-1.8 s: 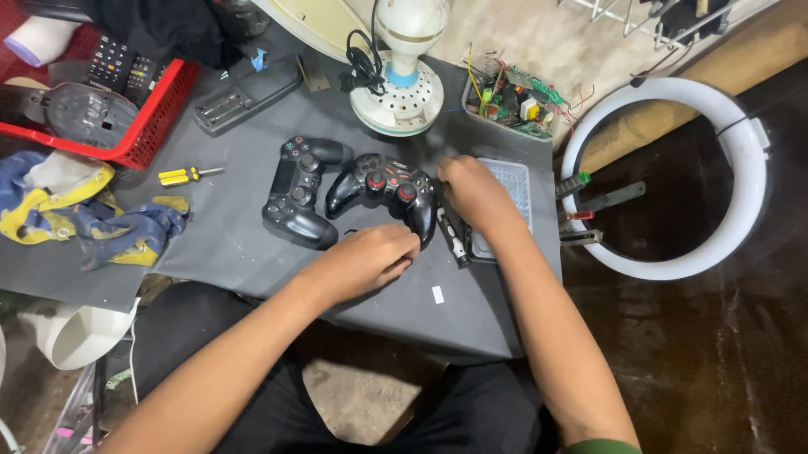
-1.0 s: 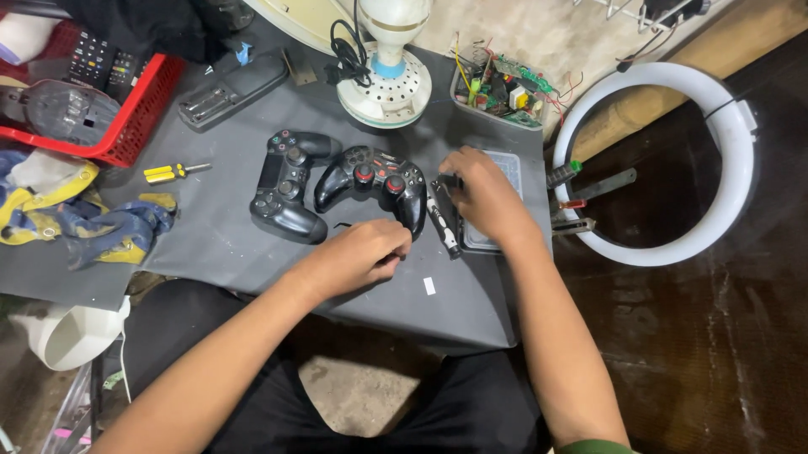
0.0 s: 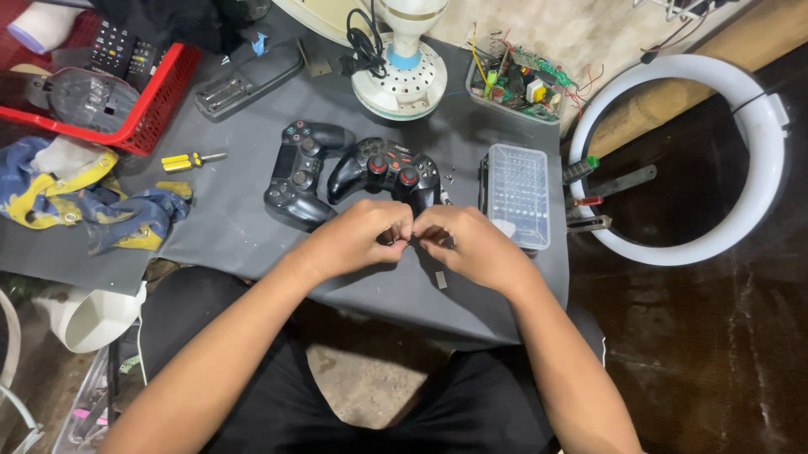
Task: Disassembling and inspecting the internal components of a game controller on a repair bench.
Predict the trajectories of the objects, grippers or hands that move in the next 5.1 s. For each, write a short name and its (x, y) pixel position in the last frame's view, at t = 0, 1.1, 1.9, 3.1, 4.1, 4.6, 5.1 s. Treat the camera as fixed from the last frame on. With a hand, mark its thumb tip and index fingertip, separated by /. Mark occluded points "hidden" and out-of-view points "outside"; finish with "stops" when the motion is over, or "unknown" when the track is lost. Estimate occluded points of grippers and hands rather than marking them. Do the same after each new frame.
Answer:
left hand: (404, 243)/(400, 239) (381, 249)/(387, 224) (363, 223)/(371, 208) (373, 224)/(382, 213) (411, 244)/(415, 240) (409, 246)/(414, 240) (402, 235)/(409, 202)
right hand: (422, 246)/(411, 241) (388, 257)/(385, 238) (392, 251)/(390, 247) (403, 263)/(399, 259) (453, 174)/(447, 170) (452, 167)/(451, 158) (431, 197)/(421, 192)

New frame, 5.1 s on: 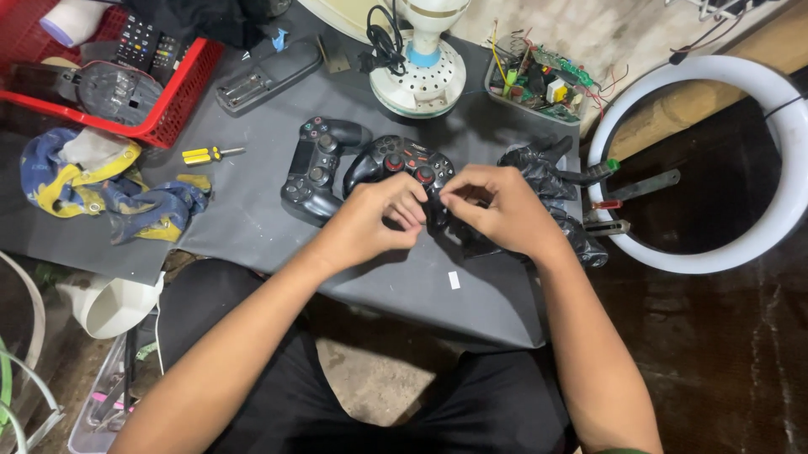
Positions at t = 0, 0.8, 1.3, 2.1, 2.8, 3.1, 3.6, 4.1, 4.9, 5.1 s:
black disposable glove: (540, 174) (540, 174) (540, 174) (521, 176) (512, 157) (449, 189) (412, 181) (412, 171) (406, 161) (407, 166)
left hand: (418, 236)/(425, 203) (419, 193)/(420, 180) (428, 214)/(449, 196) (435, 220)/(443, 201) (436, 218)/(439, 196) (437, 201)/(422, 162) (372, 150)/(380, 148) (364, 146)/(355, 126) (358, 138)/(356, 118) (375, 159)/(368, 134)
right hand: (448, 199)/(438, 194) (423, 201)/(424, 184) (466, 173)/(462, 165) (471, 202)/(520, 145) (508, 163)/(509, 148) (438, 202)/(447, 193) (436, 195)/(446, 184) (474, 181)/(477, 144) (490, 169)/(502, 145) (482, 156)/(484, 142)

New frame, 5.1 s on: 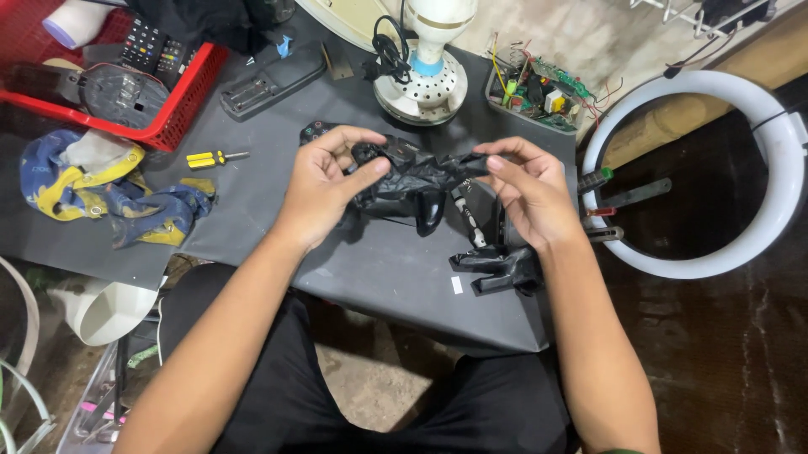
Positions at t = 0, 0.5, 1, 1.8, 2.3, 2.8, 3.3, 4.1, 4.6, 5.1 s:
black disposable glove: (417, 172) (412, 171) (410, 179) (416, 178) (414, 168) (412, 169) (404, 181) (407, 178) (404, 184) (413, 183)
left hand: (382, 164)/(375, 140) (383, 166)/(392, 139) (391, 163)/(405, 169) (393, 169)/(407, 169) (404, 178)/(403, 170) (415, 181)/(397, 179) (402, 164)/(393, 172) (415, 180)/(395, 119) (392, 172)/(392, 147) (409, 200)/(420, 176)
right hand: (486, 162)/(487, 149) (471, 157)/(494, 137) (440, 183)/(445, 178) (441, 175)/(439, 177) (431, 179)/(426, 180) (444, 178)/(444, 164) (429, 186)/(422, 182) (438, 179)/(432, 173) (430, 184)/(430, 184) (443, 174)/(440, 179)

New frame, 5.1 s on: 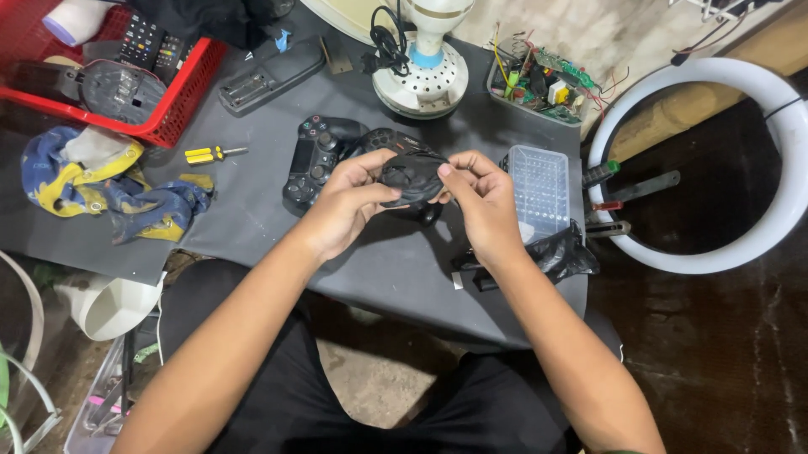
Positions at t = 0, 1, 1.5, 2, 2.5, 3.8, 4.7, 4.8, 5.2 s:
black disposable glove: (412, 177) (404, 177) (403, 164) (397, 149) (380, 152) (388, 161) stops
left hand: (406, 193)/(417, 170) (410, 216)/(404, 164) (407, 177)/(397, 157) (360, 152)/(353, 134) (384, 158)/(351, 127) (404, 176)/(378, 141) (414, 185)/(384, 147) (411, 179)/(385, 147) (397, 167)/(383, 146)
right hand: (441, 167)/(439, 173) (429, 185)/(434, 177) (424, 185)/(445, 153) (496, 134)/(493, 138) (454, 155)/(472, 142) (416, 187)/(423, 189) (416, 192)/(414, 185) (419, 193)/(415, 183) (430, 183)/(420, 179)

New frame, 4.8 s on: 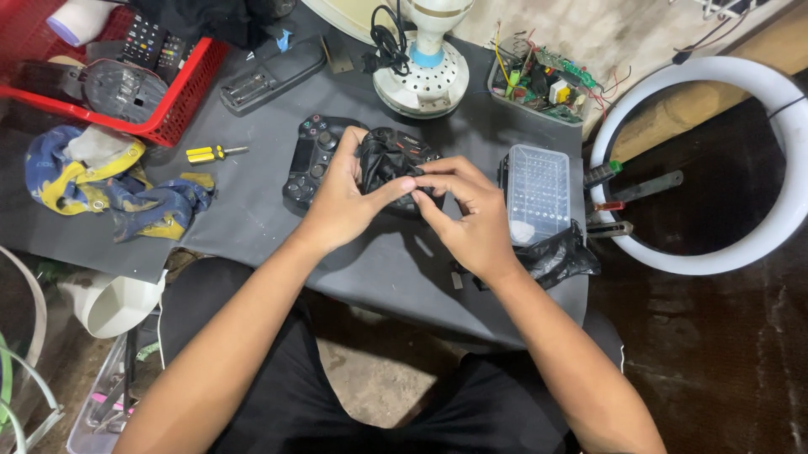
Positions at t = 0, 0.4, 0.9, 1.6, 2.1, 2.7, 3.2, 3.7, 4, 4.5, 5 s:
black disposable glove: (386, 161) (387, 163) (383, 160) (396, 165) (395, 168) (397, 168) (400, 164) (398, 162) (397, 165) (394, 165) (402, 168)
left hand: (409, 178)/(384, 147) (396, 166)/(382, 145) (392, 158)/(372, 138) (417, 192)/(395, 161) (410, 171)/(391, 157) (405, 172)/(394, 155) (397, 169)/(391, 160) (405, 176)/(395, 161) (419, 194)/(392, 148) (394, 162)/(388, 140) (396, 167)/(397, 144)
right hand: (417, 192)/(413, 182) (428, 182)/(418, 178) (417, 179)/(423, 183) (418, 181)/(430, 190) (428, 181)/(431, 188) (424, 179)/(426, 183) (419, 185)/(419, 184) (421, 179)/(417, 175) (413, 187)/(421, 183) (416, 185)/(421, 183) (418, 182)/(431, 178)

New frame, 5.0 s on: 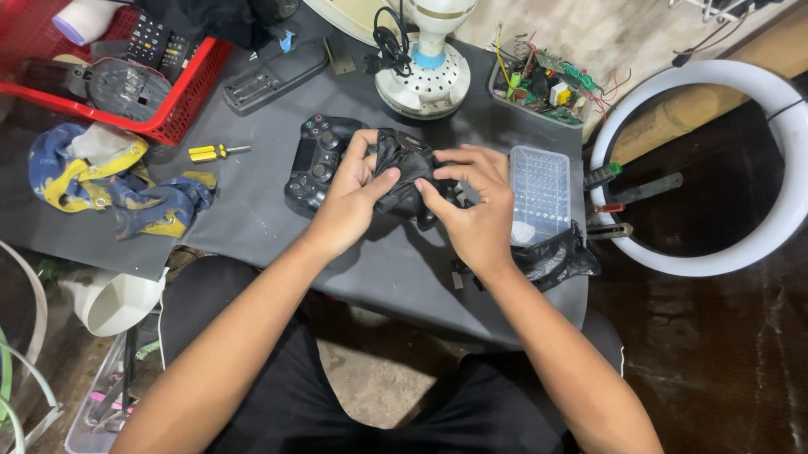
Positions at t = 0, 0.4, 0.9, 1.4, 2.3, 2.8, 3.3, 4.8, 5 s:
left hand: (398, 167)/(399, 144) (419, 178)/(402, 151) (388, 154)/(391, 158) (399, 165)/(395, 172) (394, 157)/(380, 141) (401, 164)/(388, 146) (406, 166)/(392, 143) (413, 177)/(395, 142) (406, 171)/(388, 141)
right hand: (420, 181)/(433, 178) (415, 187)/(422, 190) (407, 193)/(424, 185) (428, 176)/(434, 180) (409, 192)/(419, 196) (426, 180)/(428, 182) (440, 166)/(436, 170) (430, 174)/(430, 177) (433, 173)/(436, 172)

